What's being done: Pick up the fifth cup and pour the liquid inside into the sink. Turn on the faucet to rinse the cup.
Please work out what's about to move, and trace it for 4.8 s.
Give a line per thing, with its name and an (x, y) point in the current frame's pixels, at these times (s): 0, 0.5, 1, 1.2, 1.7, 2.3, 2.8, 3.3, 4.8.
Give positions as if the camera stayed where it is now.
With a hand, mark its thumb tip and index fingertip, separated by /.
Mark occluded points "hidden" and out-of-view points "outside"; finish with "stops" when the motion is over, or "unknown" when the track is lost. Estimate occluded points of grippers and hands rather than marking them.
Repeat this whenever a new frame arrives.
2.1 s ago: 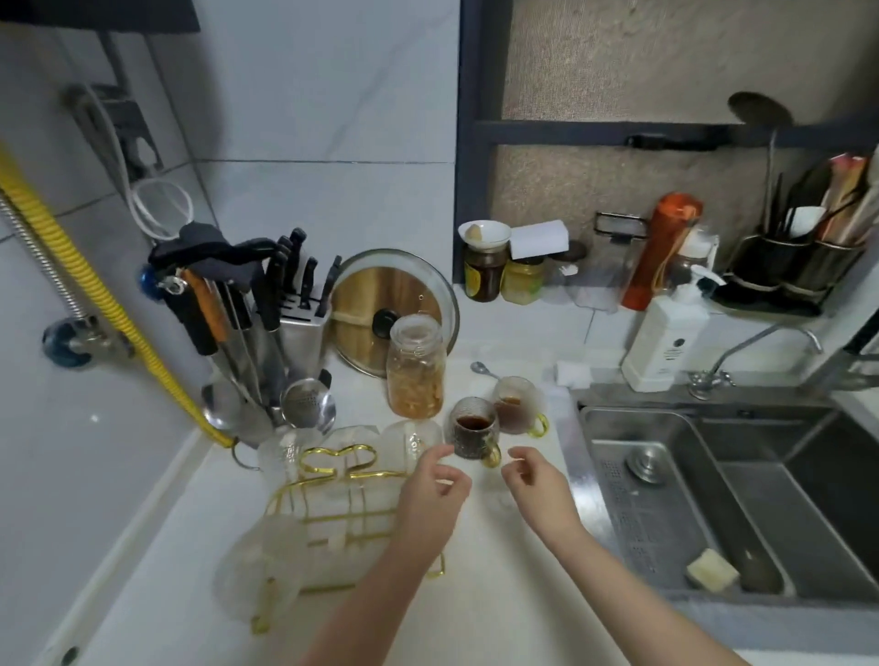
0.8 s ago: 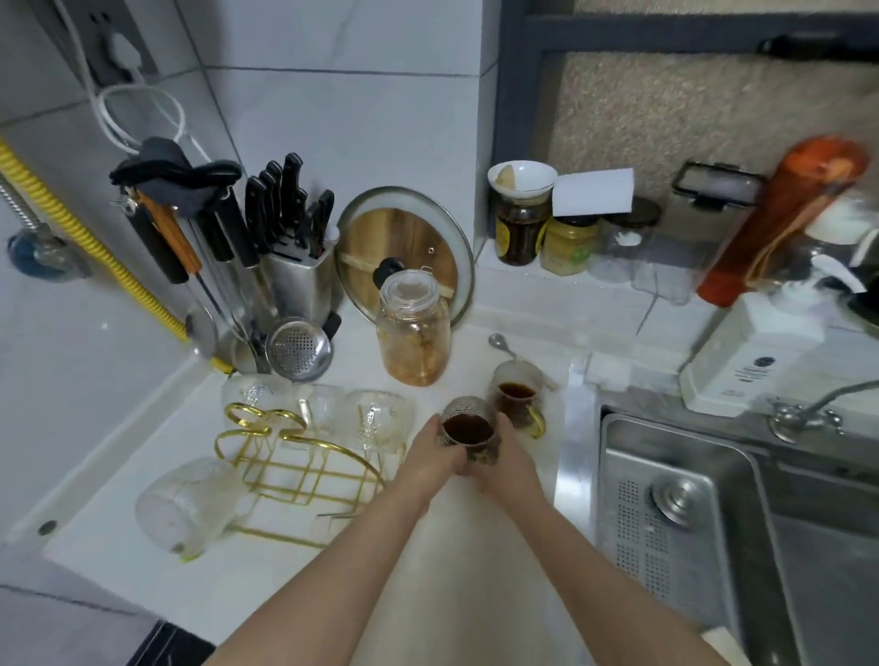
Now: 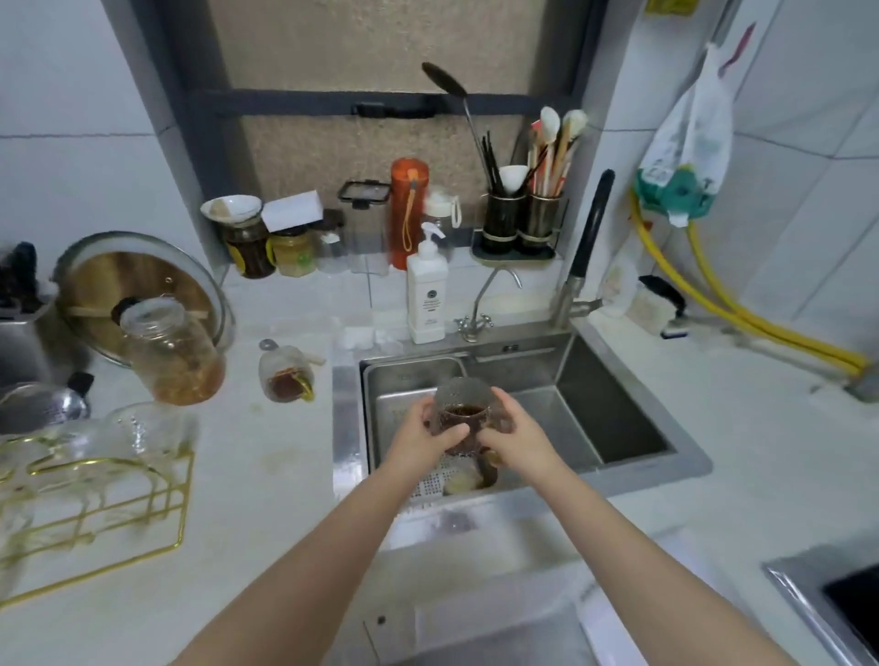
textured glass cup with gold handle: (464, 415) (576, 390) (568, 389) (555, 386) (550, 384) (560, 370) (559, 372) (570, 345) (584, 303)
left hand: (471, 429)/(444, 399) (578, 394)/(558, 376) (569, 384)/(543, 379) (556, 377)/(530, 376) (548, 377)/(527, 371) (570, 350)/(542, 352) (570, 353)/(542, 353) (579, 345)/(535, 333) (601, 323)/(561, 297)
right hand: (471, 435)/(484, 386) (580, 398)/(582, 386) (581, 382)/(580, 398) (570, 383)/(567, 395) (569, 391)/(561, 399) (577, 376)/(569, 379) (569, 376)/(564, 379) (588, 353)/(592, 323) (598, 305)/(597, 309)

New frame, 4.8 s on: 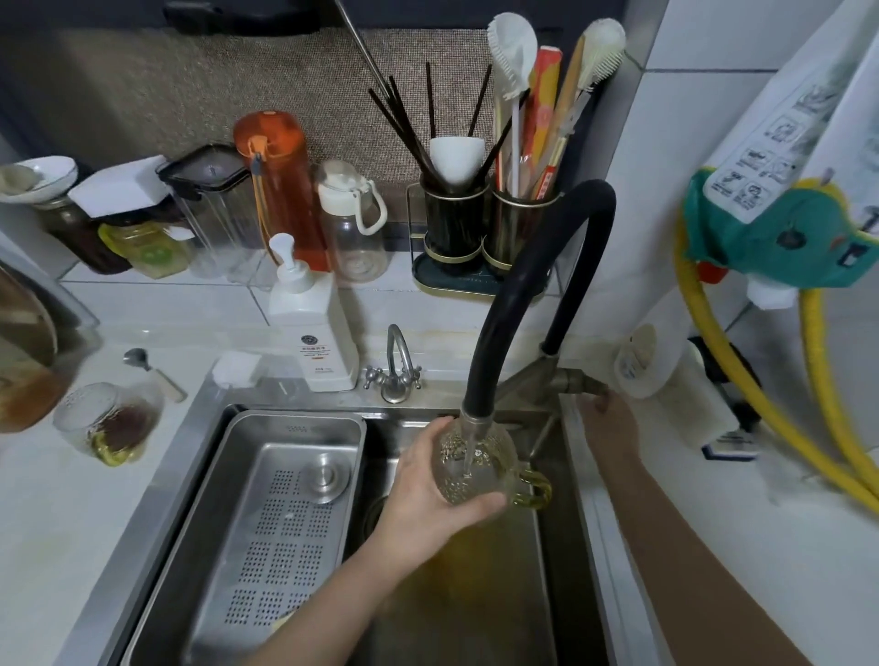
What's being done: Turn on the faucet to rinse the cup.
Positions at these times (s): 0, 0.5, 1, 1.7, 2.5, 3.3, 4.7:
textured glass cup with gold handle: (475, 463) (463, 493) (440, 498) (445, 487) (449, 460) (450, 503) (455, 459)
left hand: (511, 503)/(462, 416) (481, 543)/(465, 456) (458, 538)/(435, 450) (457, 517)/(446, 458) (460, 497)/(445, 428) (460, 481)/(445, 469) (455, 425)/(446, 416)
right hand: (583, 398)/(586, 398) (457, 545)/(489, 474) (428, 538)/(456, 479) (445, 519)/(471, 471) (456, 491)/(479, 447) (438, 544)/(484, 480) (457, 471)/(474, 446)

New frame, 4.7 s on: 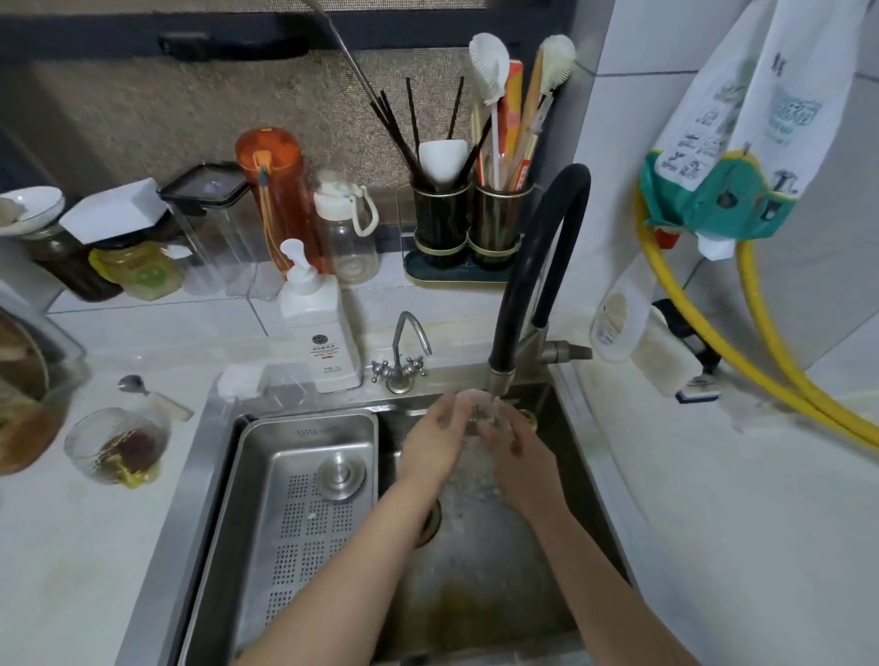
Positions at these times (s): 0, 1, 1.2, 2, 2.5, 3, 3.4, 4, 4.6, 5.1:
textured glass cup with gold handle: (475, 423) (499, 439) (469, 455) (472, 437) (494, 446) (463, 457) (483, 446) (508, 437) (507, 423) (510, 423)
left hand: (478, 387)/(461, 388) (506, 465)/(491, 411) (479, 478)/(459, 426) (480, 458)/(463, 406) (500, 475)/(484, 412) (474, 473)/(450, 423) (496, 443)/(469, 410) (541, 459)/(491, 394) (528, 428)/(488, 373) (538, 424)/(491, 373)
right hand: (478, 434)/(488, 413) (492, 470)/(520, 435) (468, 492)/(500, 441) (470, 461)/(489, 415) (486, 471)/(506, 426) (464, 477)/(475, 434) (503, 447)/(495, 443) (526, 454)/(510, 445) (548, 386)/(556, 367) (542, 382)/(551, 358)

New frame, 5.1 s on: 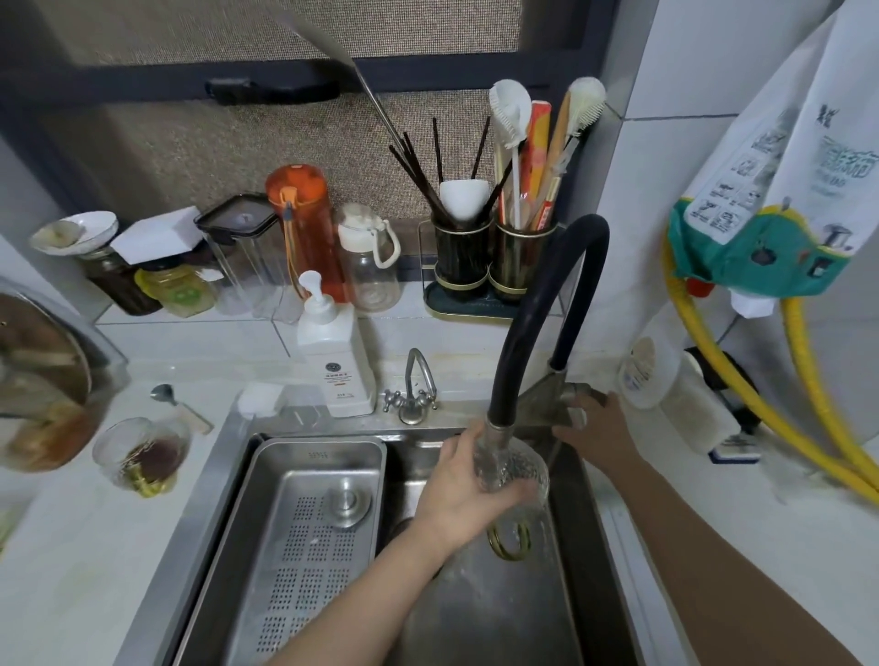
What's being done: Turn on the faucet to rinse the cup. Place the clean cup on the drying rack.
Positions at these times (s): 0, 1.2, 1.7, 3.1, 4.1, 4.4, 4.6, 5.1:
textured glass cup with gold handle: (511, 478) (474, 550) (469, 600) outside outside outside outside outside
left hand: (539, 484)/(497, 421) (447, 584)/(436, 512) (452, 657)/(425, 577) outside outside outside outside outside
right hand: (555, 430)/(568, 404) (429, 609)/(496, 554) (462, 653)/(482, 629) outside outside outside outside outside

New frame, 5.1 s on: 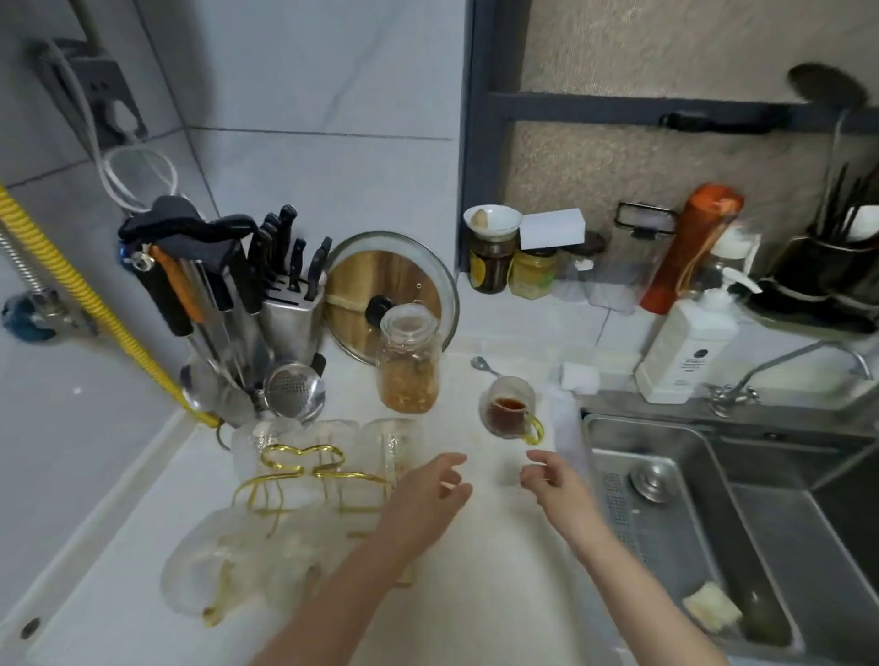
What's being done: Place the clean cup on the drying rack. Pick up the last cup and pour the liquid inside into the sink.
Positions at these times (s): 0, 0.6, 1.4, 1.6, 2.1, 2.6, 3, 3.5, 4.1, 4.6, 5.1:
textured glass cup with gold handle: (508, 408) (509, 405) (587, 449) (661, 490) outside outside outside (856, 517) (868, 513) outside outside
left hand: (469, 481)/(467, 452) (513, 416)/(497, 382) (605, 465)/(599, 428) (685, 516)/(660, 451) outside outside outside outside/(860, 469) outside/(872, 469) outside outside
right hand: (524, 472)/(522, 455) (531, 423)/(528, 420) (628, 473)/(620, 465) (719, 533)/(714, 521) outside outside outside outside outside outside outside

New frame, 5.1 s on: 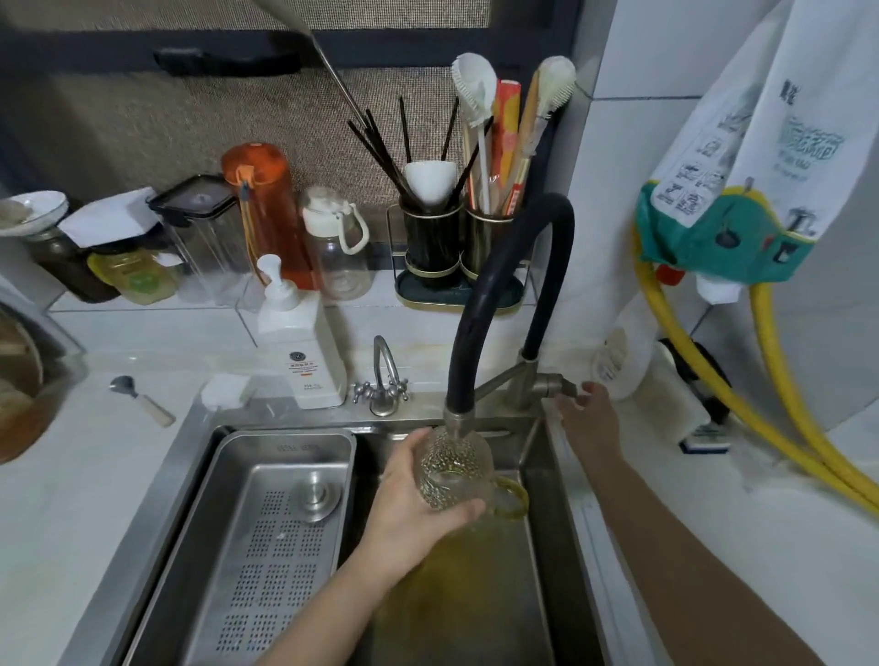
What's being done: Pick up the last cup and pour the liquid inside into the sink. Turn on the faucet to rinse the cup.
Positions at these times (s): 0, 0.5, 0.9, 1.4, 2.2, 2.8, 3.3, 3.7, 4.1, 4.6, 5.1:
textured glass cup with gold handle: (455, 471) (457, 466) (457, 469) (446, 464) (462, 501) (448, 464) (453, 467) (435, 465) (433, 474) (425, 505) (427, 528)
left hand: (489, 508)/(442, 432) (494, 505)/(447, 425) (496, 508)/(440, 426) (482, 505)/(430, 426) (462, 531)/(445, 468) (446, 473)/(437, 418) (437, 488)/(434, 430) (421, 491)/(418, 435) (417, 501)/(408, 436) (425, 515)/(410, 460) (433, 483)/(417, 470)
right hand: (556, 395)/(573, 388) (577, 398)/(566, 397) (582, 398)/(569, 398) (542, 427)/(538, 420) (480, 536)/(493, 478) (447, 506)/(477, 463) (450, 508)/(477, 459) (429, 502)/(463, 449) (434, 509)/(465, 450) (450, 491)/(468, 487) (450, 496)/(449, 488)

